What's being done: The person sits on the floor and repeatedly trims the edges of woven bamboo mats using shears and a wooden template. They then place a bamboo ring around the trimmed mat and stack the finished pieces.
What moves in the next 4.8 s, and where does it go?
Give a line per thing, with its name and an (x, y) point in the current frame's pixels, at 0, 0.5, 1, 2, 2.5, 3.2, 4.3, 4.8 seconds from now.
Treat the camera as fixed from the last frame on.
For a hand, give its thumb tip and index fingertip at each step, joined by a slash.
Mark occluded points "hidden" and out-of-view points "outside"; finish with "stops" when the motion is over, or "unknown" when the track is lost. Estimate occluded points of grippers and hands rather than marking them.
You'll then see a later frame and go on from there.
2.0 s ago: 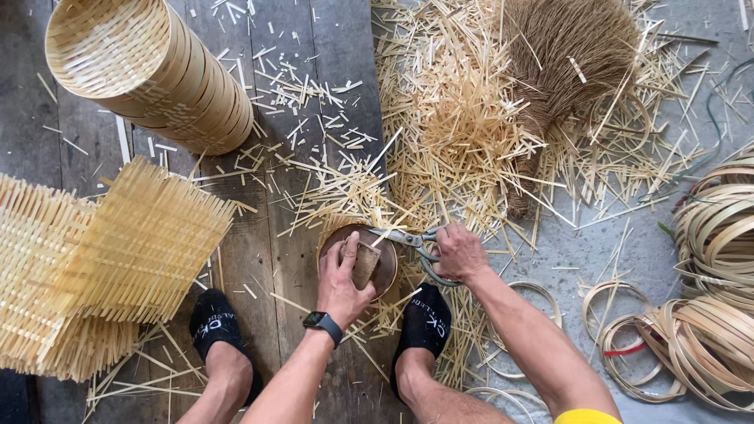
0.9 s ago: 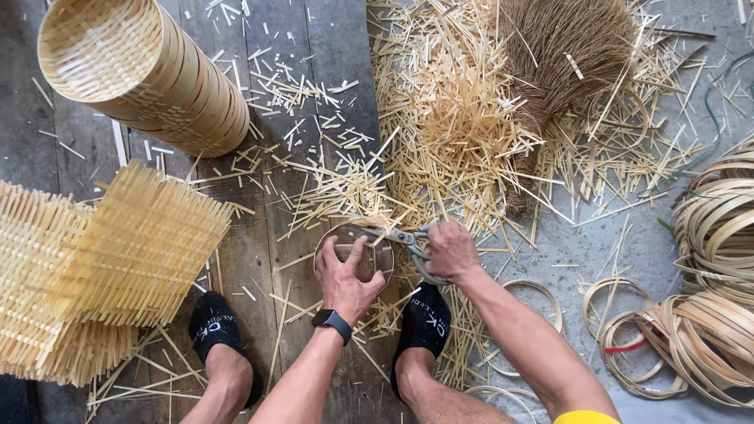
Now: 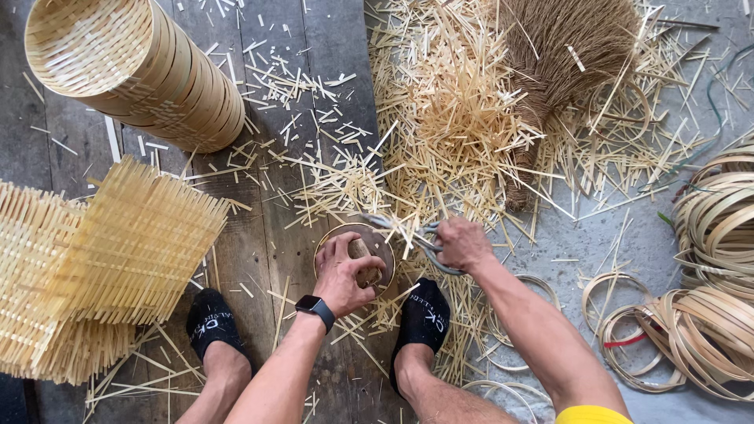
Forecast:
metal shears: (415, 237) (475, 217) stops
round wooden template with block handle: (356, 259) (371, 278) (371, 279) (365, 268) (361, 257) (370, 243) (459, 239) (461, 239)
round woven bamboo tray: (355, 259) (373, 275) (373, 276) (367, 271) (361, 259) (357, 236) (225, 106) (49, 18)
left hand: (370, 292)/(380, 269) (360, 234)/(348, 228) (371, 238)/(361, 238) (327, 273)/(325, 268) (345, 283)/(348, 280) (333, 236)/(337, 223) (232, 175)/(251, 161) (98, 75)/(113, 62)
right hand: (440, 240)/(449, 240) (423, 263)/(430, 248) (395, 259)/(397, 257) (400, 272)/(397, 267) (390, 272)/(389, 277) (360, 264)/(384, 234) (452, 245)/(480, 212) (454, 246)/(482, 212)

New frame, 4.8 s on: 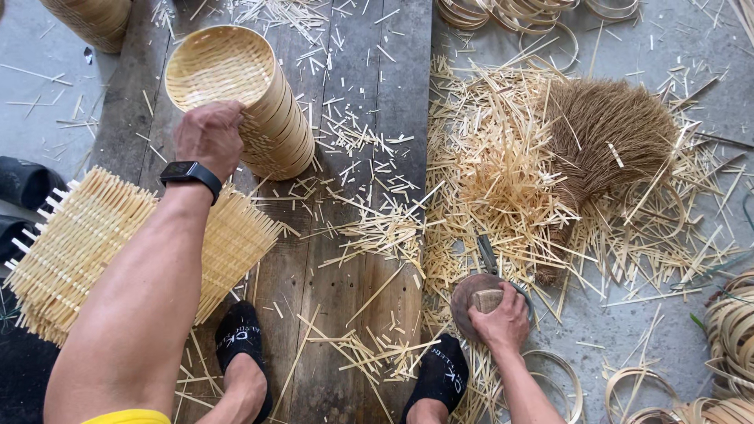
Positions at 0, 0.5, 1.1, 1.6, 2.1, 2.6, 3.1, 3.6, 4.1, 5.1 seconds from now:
round wooden template with block handle: (482, 304) (452, 300) (376, 296) (375, 294) hidden hidden hidden hidden hidden hidden
round woven bamboo tray: (220, 69) (239, 88) stops
woven bamboo mat: (224, 247) (224, 247) (205, 244) (202, 257) (366, 299) (369, 294) (385, 292) stops
thin bamboo ring: (545, 389) (545, 389) (545, 389) (545, 389) (545, 389) (545, 389) (553, 396) (549, 382) outside (417, 338)
left hand: (233, 111)/(245, 104) (381, 255)/(364, 238) (208, 278)/(174, 292) (186, 294)/(177, 299) (328, 295)/(321, 285) (332, 301)/(320, 285) (293, 282)/(268, 265) (453, 361)/(462, 330) (437, 278)/(443, 351) (369, 272)/(371, 299)
right hand: (474, 310)/(505, 282) (470, 293)/(461, 281) (406, 310)/(404, 322) (412, 314)/(410, 321) (415, 301)/(412, 294) (406, 308)/(410, 296) (541, 405)/(555, 397) (547, 397)/(545, 374) (457, 357)/(461, 346) (473, 264)/(488, 297)

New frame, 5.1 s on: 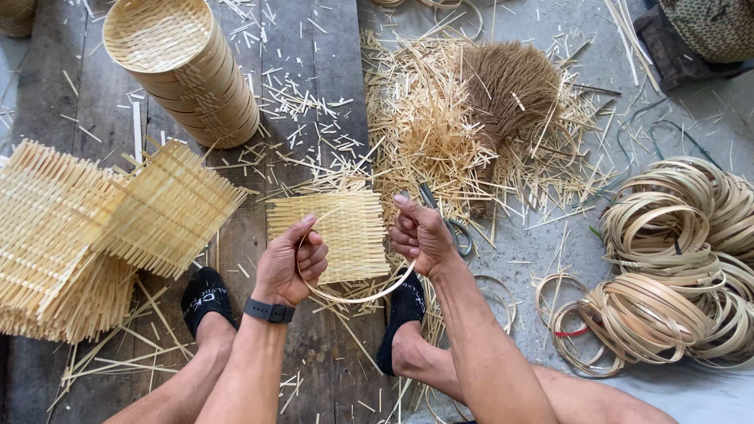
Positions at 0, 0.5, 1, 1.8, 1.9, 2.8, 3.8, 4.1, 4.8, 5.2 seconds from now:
metal shears: (441, 218) (441, 218) (441, 218) (441, 218) (441, 218) (441, 218) (441, 218) (441, 218) (424, 247) (409, 258)
thin bamboo ring: (357, 253) (350, 250) (327, 238) (327, 242) (329, 244) (321, 240) (323, 235) (327, 232) hidden hidden
left hand: (307, 219)/(312, 242) (301, 221)/(306, 241) (287, 237)/(283, 233) (288, 244)/(280, 241) (289, 247)/(280, 243) (300, 223)/(298, 216) (316, 207)/(314, 212) (326, 224)/(320, 206) (350, 256)/(302, 227) (341, 265)/(333, 221)
right hand: (399, 198)/(414, 226) (397, 199)/(410, 227) (364, 235)/(366, 230) (361, 238)/(364, 233) (361, 238)/(364, 233) (327, 284)/(329, 219) (327, 210)/(340, 229) (393, 195)/(397, 203) (429, 273)/(441, 256) (401, 273)/(412, 275)

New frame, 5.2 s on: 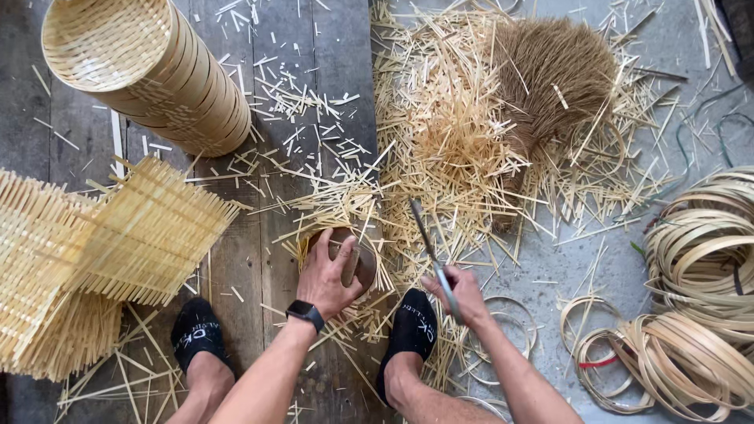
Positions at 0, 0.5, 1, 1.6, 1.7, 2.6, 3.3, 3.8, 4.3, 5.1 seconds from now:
metal shears: (436, 264) (410, 279) (407, 258) (396, 250) (400, 251) (403, 253) (396, 250) (401, 250) (401, 251) (449, 232)
round wooden template with block handle: (344, 261) (342, 262) (346, 265) (343, 270) (339, 269) (335, 266) (338, 268) (332, 265) (336, 270) (349, 282)
woven bamboo mat: (337, 254) (337, 256) (340, 258) (339, 263) (336, 263) (331, 263) (333, 263) (330, 263) (334, 269) (349, 280)
left hand: (356, 279)/(347, 235) (354, 281)/(338, 235) (363, 284)/(340, 238) (337, 293)/(354, 246) (339, 292)/(349, 240) (356, 289)/(341, 242) (345, 294)/(340, 242) (344, 304)/(343, 244) (341, 303)/(347, 257) (331, 245)/(317, 240)
right hand: (423, 288)/(436, 288) (399, 291)/(418, 302) (427, 265)/(434, 261) (421, 258)/(431, 252) (417, 259)/(431, 256) (409, 258)/(423, 250) (413, 258)/(424, 249) (416, 255)/(424, 250) (418, 256)/(425, 251) (425, 262)/(438, 242)

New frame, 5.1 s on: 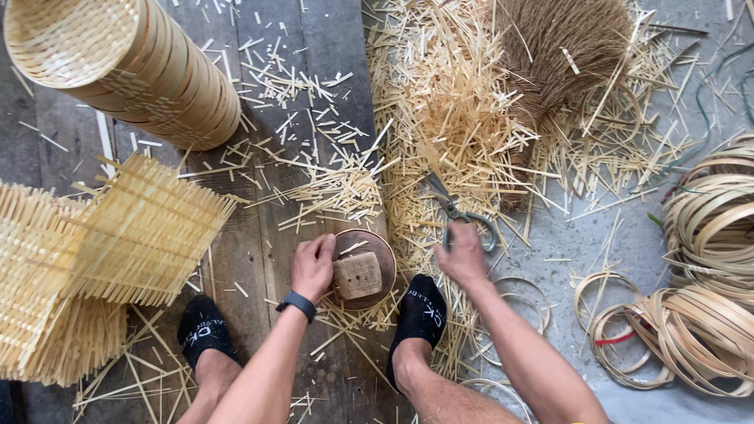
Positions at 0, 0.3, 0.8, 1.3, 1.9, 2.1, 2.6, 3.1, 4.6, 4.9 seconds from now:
round wooden template with block handle: (358, 271) (367, 274) (359, 269) (360, 266) (361, 262) (374, 267) (379, 257) (432, 239) (461, 241) (463, 243)
woven bamboo mat: (358, 269) (367, 270) (359, 267) (360, 269) (353, 257) (361, 261) (366, 251) (318, 247) (43, 1) (56, 12)
thin bamboo ring: (358, 269) (367, 270) (359, 267) (360, 269) (353, 257) (361, 261) (366, 251) (318, 247) (43, 1) (56, 12)
left hand: (337, 236)/(322, 231) (350, 234)/(344, 231) (317, 250)/(309, 247) (326, 271)/(324, 271) (338, 284)/(337, 272) (360, 276)/(350, 260) (360, 245)/(361, 237) (273, 242)/(288, 241) (70, 75)/(91, 52) (138, 93)/(115, 51)
right hand: (434, 245)/(446, 224) (388, 254)/(390, 254) (391, 268)/(395, 263) (392, 270)/(389, 267) (401, 264)/(388, 269) (372, 287)/(391, 256) (373, 280)/(387, 251) (439, 252)/(444, 221) (447, 257)/(483, 218) (450, 257)/(490, 215)

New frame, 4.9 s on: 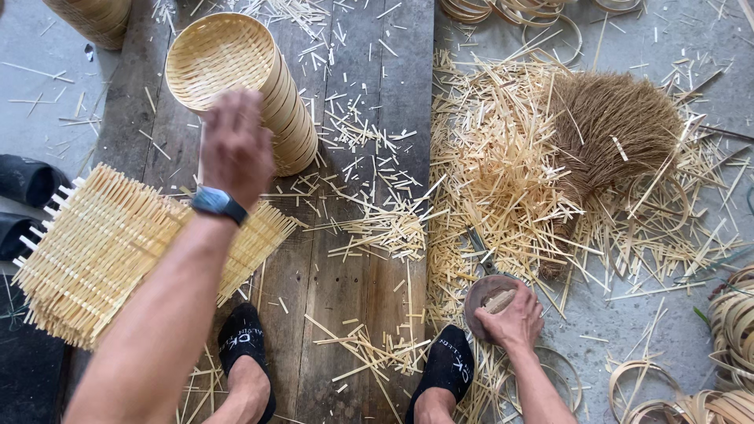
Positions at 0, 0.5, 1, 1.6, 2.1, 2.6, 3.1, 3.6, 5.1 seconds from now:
round wooden template with block handle: (492, 304) (387, 286) (379, 284) hidden hidden hidden hidden hidden hidden
woven bamboo mat: (242, 245) (242, 245) (221, 234) (374, 289) (377, 286) (380, 282) (391, 280) stops
thin bamboo ring: (545, 383) (545, 383) (545, 383) (545, 383) (545, 383) (545, 383) (566, 380) (577, 391) (408, 339)
left hand: (260, 130)/(258, 100) (350, 279)/(350, 271) (210, 267)/(198, 266) (339, 294)/(336, 286) (339, 289)/(318, 273) (375, 323)/(373, 321) (382, 326)/(382, 326) (444, 368)/(441, 361) (372, 257)/(367, 278)
right hand: (478, 315)/(521, 281) (412, 292)/(409, 291) (423, 296)/(419, 295) (416, 293)/(419, 281) (416, 289)/(424, 275) (416, 286)/(423, 276) (569, 358)/(580, 356) (544, 363)/(547, 356) (470, 267)/(449, 296)

